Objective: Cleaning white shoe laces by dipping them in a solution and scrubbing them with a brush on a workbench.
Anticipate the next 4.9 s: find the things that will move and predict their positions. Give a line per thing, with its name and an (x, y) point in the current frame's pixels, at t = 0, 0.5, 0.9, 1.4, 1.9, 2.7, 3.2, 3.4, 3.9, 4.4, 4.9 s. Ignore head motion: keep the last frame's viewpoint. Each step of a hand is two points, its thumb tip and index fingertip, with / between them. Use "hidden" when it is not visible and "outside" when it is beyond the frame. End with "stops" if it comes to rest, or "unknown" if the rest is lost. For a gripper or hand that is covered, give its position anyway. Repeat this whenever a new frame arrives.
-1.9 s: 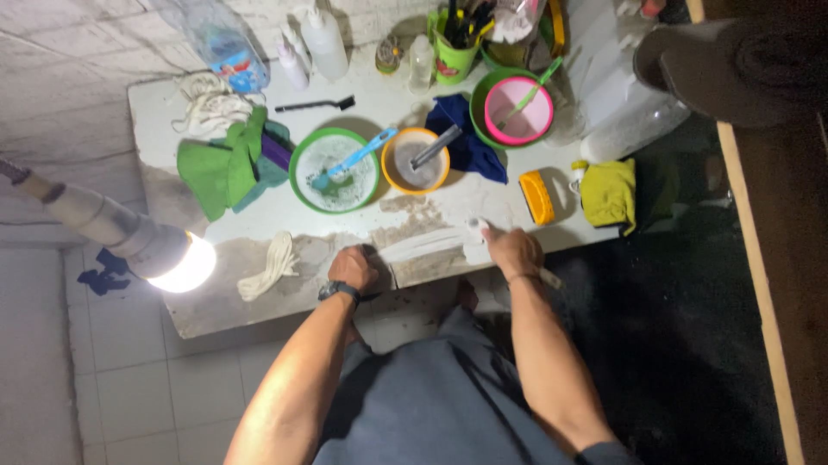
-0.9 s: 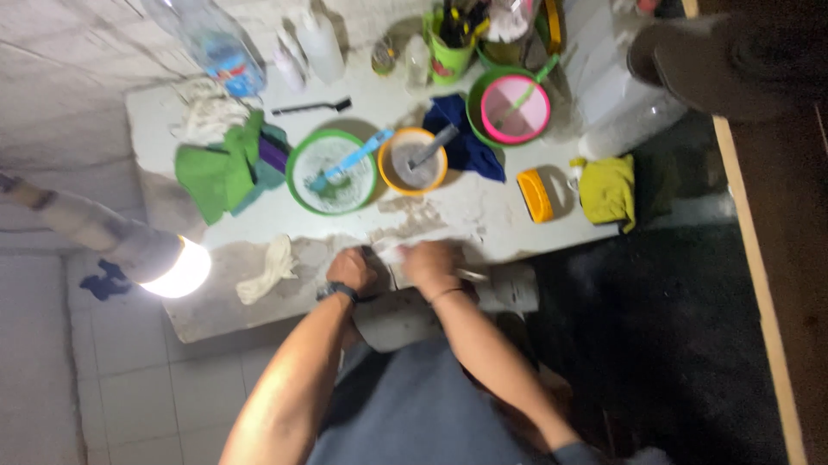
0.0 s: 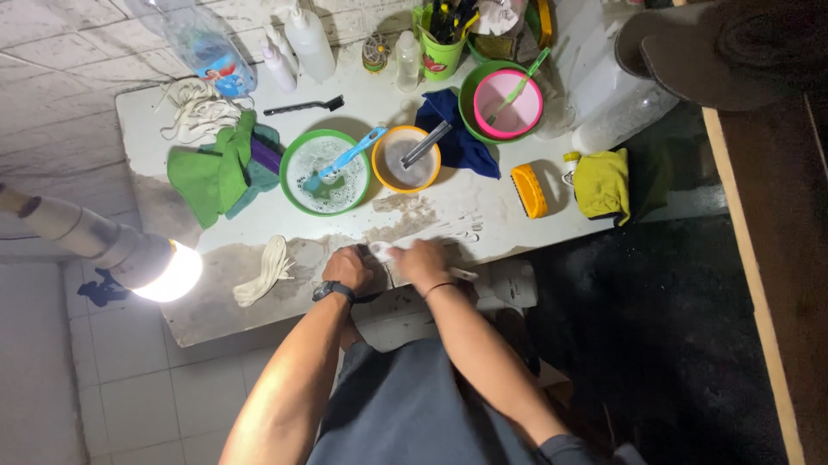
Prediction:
white scrubbing brush: (389, 253) (445, 241) (431, 251) (476, 243) (473, 233) (480, 236) (462, 227) (417, 247) (470, 238) (480, 235) (466, 232)
right hand: (400, 247)/(419, 255) (438, 238)/(458, 251) (430, 244)/(447, 255) (469, 235)/(494, 249) (472, 227)/(494, 242) (476, 222)/(493, 242) (456, 220)/(475, 234) (415, 240)/(440, 248) (462, 226)/(481, 240) (479, 225)/(497, 242) (461, 225)/(476, 242)

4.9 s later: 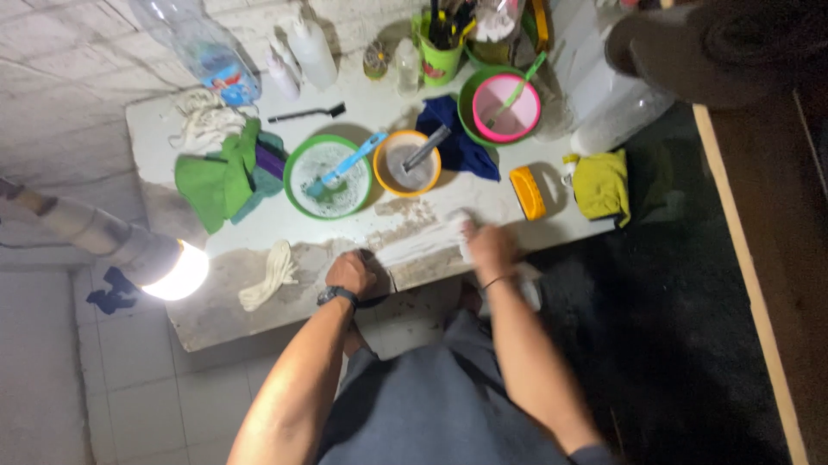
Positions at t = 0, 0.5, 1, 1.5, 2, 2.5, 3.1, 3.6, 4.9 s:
white scrubbing brush: (467, 235) (416, 254) (410, 263) (459, 248) (510, 238) (526, 231) (422, 266) (477, 251) (457, 237)
bunch of wet white shoelaces: (415, 244) (407, 246) (421, 242) (413, 247) (475, 222) (455, 226) (417, 242) (419, 248) (418, 253)
left hand: (371, 271)/(364, 268) (373, 275)/(365, 271) (366, 270)/(362, 269) (375, 308)/(378, 274) (463, 229)/(454, 225) (415, 241)/(411, 244) (379, 280)/(373, 280) (374, 277)/(374, 282) (373, 284)/(374, 281)
right hand: (463, 228)/(478, 246) (426, 247)/(444, 260) (427, 252)/(444, 265) (464, 252)/(480, 274) (513, 241)/(514, 267) (529, 234)/(531, 259) (425, 261)/(449, 274) (473, 248)/(491, 264) (449, 233)/(464, 245)

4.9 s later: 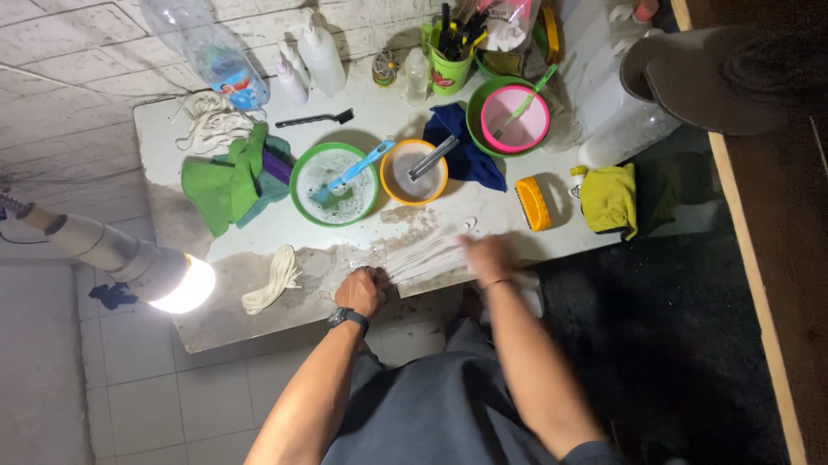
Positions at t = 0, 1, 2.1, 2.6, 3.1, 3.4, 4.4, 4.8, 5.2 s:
white scrubbing brush: (463, 245) (483, 240) (465, 257) (482, 252) (495, 245) (497, 257) (478, 247) stops
right hand: (455, 241)/(470, 253) (479, 228)/(496, 244) (462, 255)/(474, 270) (481, 244)/(497, 261) (494, 237)/(512, 255) (490, 251)/(509, 268) (476, 243)/(488, 261) (474, 237)/(493, 250) (478, 234)/(498, 248)

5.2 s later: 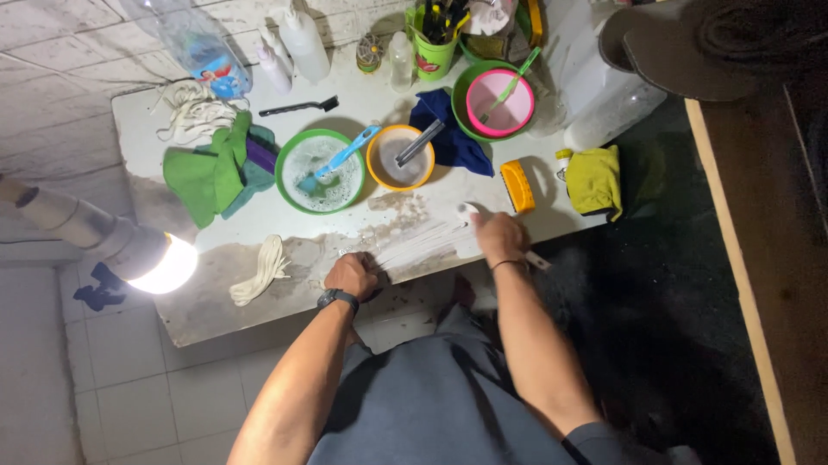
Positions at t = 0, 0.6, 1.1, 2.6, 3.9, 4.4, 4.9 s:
white scrubbing brush: (471, 229) (388, 262) (402, 263) (481, 233) (478, 229) (443, 235) (504, 208)
left hand: (371, 279)/(371, 276) (373, 277)/(373, 275) (372, 277)/(372, 274) (372, 274)/(370, 273) (370, 278)/(369, 274) (373, 275)/(367, 269) (381, 271)/(369, 254)
right hand: (466, 218)/(487, 233) (406, 247)/(421, 259) (405, 248)/(430, 254) (481, 226)/(500, 244) (484, 219)/(498, 240) (443, 228)/(461, 246) (509, 214)/(521, 245)

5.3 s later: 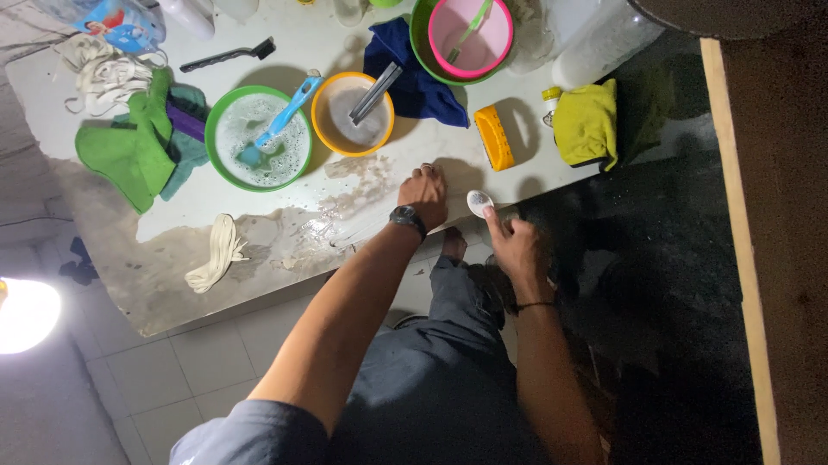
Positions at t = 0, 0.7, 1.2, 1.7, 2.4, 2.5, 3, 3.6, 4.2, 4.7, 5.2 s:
white scrubbing brush: (484, 208) (492, 203) (424, 207) (433, 206) (448, 200) (423, 207) (368, 241) (439, 201) (369, 233) (439, 205) (441, 195)
left hand: (442, 197)/(435, 180) (378, 206)/(372, 196) (350, 253)/(324, 228) (341, 241)/(342, 248) (340, 242)/(338, 242) stops
right hand: (485, 211)/(500, 245) (495, 209)/(500, 240) (415, 206)/(435, 220) (427, 186)/(444, 203) (449, 192)/(471, 210) (417, 202)/(437, 220) (380, 228)/(401, 236) (434, 193)/(455, 211) (373, 226)/(400, 237) (424, 198)/(452, 209) (432, 187)/(457, 204)

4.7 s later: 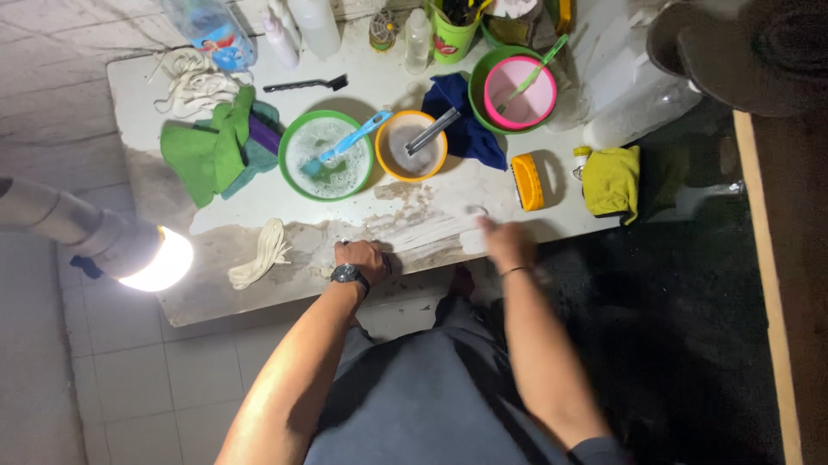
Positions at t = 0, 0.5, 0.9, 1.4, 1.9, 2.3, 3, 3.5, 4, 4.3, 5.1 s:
white scrubbing brush: (479, 230) (482, 221) (477, 224) (427, 238) (424, 252) (434, 248) (419, 247) (427, 246) (485, 230) (415, 249) (410, 248)
bunch of wet white shoelaces: (426, 234) (428, 231) (426, 230) (413, 236) (425, 235) (425, 230) (424, 229) (423, 230) (426, 235) (434, 231) (441, 224)
right hand: (467, 222)/(489, 237) (477, 213)/(495, 231) (470, 220)/(491, 235) (435, 225)/(449, 244) (429, 245)/(451, 256) (435, 243)/(456, 258) (434, 236)/(448, 253) (430, 240)/(453, 248) (480, 221)/(500, 237) (419, 240)/(444, 247) (414, 241)/(439, 245)

